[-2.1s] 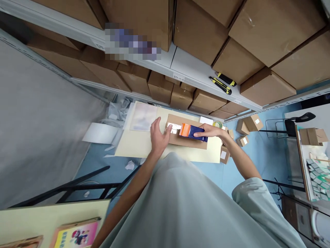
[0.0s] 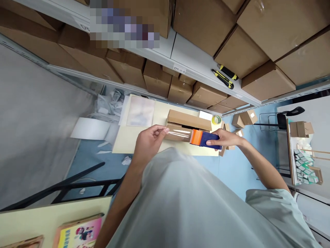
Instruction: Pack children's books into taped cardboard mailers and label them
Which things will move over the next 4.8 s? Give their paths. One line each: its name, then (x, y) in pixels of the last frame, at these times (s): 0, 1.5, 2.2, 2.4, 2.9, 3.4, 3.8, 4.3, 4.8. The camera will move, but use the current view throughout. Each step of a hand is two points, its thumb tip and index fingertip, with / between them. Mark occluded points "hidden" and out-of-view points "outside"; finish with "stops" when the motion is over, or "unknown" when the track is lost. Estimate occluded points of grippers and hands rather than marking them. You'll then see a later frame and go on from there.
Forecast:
orange and blue tape dispenser: (205, 139) (185, 125) (187, 126) (190, 126) (201, 128) (233, 133) (228, 133) (222, 133) (224, 133)
left hand: (169, 130)/(169, 131) (167, 121)/(165, 124) (179, 140)/(167, 116) (183, 143)/(177, 113) (182, 141)/(178, 115) (183, 141)/(178, 114) stops
right hand: (206, 146)/(211, 147) (182, 129)/(195, 131) (182, 130)/(194, 132) (182, 131)/(194, 132) (193, 134)/(200, 134) (231, 135)/(232, 135) (225, 136)/(227, 137) (218, 136)/(222, 137) (223, 136)/(226, 135)

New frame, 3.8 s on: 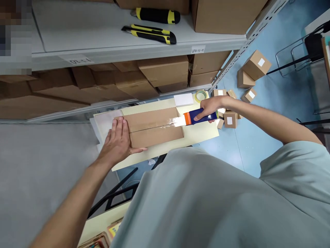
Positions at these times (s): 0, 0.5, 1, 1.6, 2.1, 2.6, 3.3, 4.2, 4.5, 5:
long brown cardboard box: (153, 127) (153, 128) (154, 127) (149, 133) (147, 132) (148, 129) (152, 127) (152, 128) stops
orange and blue tape dispenser: (200, 116) (195, 117) (204, 113) (66, 20) (61, 22) (66, 21) stops
left hand: (149, 145)/(125, 119) (149, 145)/(124, 120) (149, 146)/(126, 119) (114, 143)/(126, 139) (116, 144)/(126, 141) (120, 140)/(129, 138) (128, 140)/(134, 139) (113, 146)/(121, 144) (103, 149)/(111, 145) (94, 146)/(106, 140)
right hand: (194, 123)/(203, 120) (189, 124)/(199, 120) (202, 117)/(208, 114) (58, 36)/(86, 23) (56, 36)/(63, 2) (154, 117)/(158, 109) (166, 127)/(169, 118) (163, 128)/(167, 119) stops

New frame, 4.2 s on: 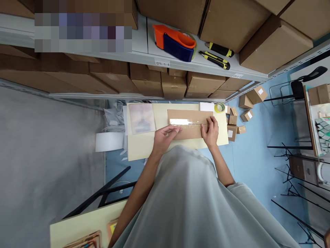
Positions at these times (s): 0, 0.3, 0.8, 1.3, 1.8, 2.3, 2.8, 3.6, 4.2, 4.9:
left hand: (179, 129)/(180, 129) (170, 130)/(171, 128) (165, 127)/(167, 125) (177, 125)/(175, 123) (193, 126)/(190, 124) (197, 129)/(195, 126) (198, 133)/(197, 131) (170, 133)/(169, 129) (165, 138)/(160, 130) (159, 126)/(153, 117)
right hand: (203, 125)/(207, 118) (203, 125)/(207, 119) (203, 125)/(206, 119) (214, 121)/(210, 119) (214, 122)/(211, 122) (214, 123)/(212, 122) (214, 123)/(212, 123) stops

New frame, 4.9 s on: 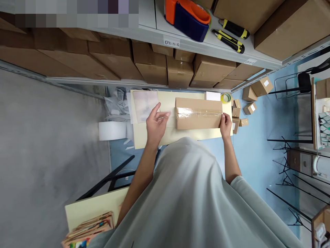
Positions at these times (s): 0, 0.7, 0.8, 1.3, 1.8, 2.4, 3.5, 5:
long brown cardboard box: (199, 114) (194, 115) (194, 115) (189, 113) (190, 117) (213, 106) (184, 113) (191, 117)
left hand: (168, 112)/(161, 103) (202, 127)/(203, 114) (201, 128)/(200, 114) (190, 118)/(177, 107) (180, 114)/(174, 111) (199, 118)/(195, 113) (173, 120)/(167, 114) (172, 116)/(172, 116)
right hand: (224, 115)/(221, 114) (203, 122)/(200, 112) (207, 122)/(203, 112) (218, 115)/(219, 107) (234, 112)/(228, 110) (260, 111)/(251, 112) (205, 121)/(205, 117) (221, 117)/(213, 117)

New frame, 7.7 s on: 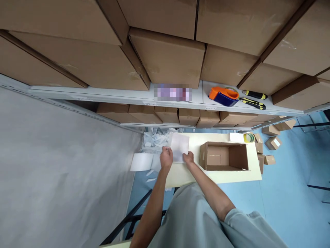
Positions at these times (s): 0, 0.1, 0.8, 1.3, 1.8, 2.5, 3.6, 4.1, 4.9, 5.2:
long brown cardboard box: (224, 156) (224, 156) (224, 156) (224, 156) (224, 156) (224, 156) (224, 156) (208, 146) (210, 149) (212, 147)
book in translucent white sleeve: (179, 147) (177, 149) (228, 157) (248, 160) (242, 162) (262, 166) (245, 180) (254, 144) (223, 151) (215, 153)
left hand: (169, 149)/(169, 149) (167, 149)/(166, 149) (217, 160)/(213, 161) (243, 165)/(229, 157) (244, 167)/(236, 166) (257, 188)/(252, 171) (234, 171)/(231, 166) (208, 163)/(209, 158) (208, 170)/(213, 166) (213, 172)/(212, 163)
right hand: (182, 153)/(183, 153) (181, 156)/(182, 157) (239, 164)/(233, 158) (261, 162)/(251, 156) (254, 161)/(251, 152) (262, 172)/(263, 174) (256, 177)/(257, 177) (262, 154)/(260, 152) unknown

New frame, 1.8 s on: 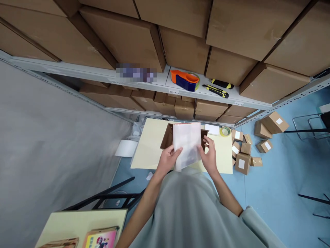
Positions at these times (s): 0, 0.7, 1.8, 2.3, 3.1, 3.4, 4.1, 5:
long brown cardboard box: (169, 136) (169, 136) (169, 136) (174, 135) (175, 139) (174, 137) (178, 138) (179, 140)
book in translucent white sleeve: (187, 145) (194, 146) (171, 156) (191, 124) (180, 137) (177, 140) (179, 141) (179, 141)
left hand: (184, 148)/(183, 150) (183, 166)/(187, 151) (165, 148)/(166, 144) (163, 146)/(168, 143) (163, 154)/(170, 151) (163, 154)/(165, 146) (156, 145)/(153, 140) (171, 148)/(164, 134)
right hand: (198, 145)/(202, 137) (191, 150)/(192, 153) (181, 154)/(185, 155) (196, 134)/(201, 135) unknown

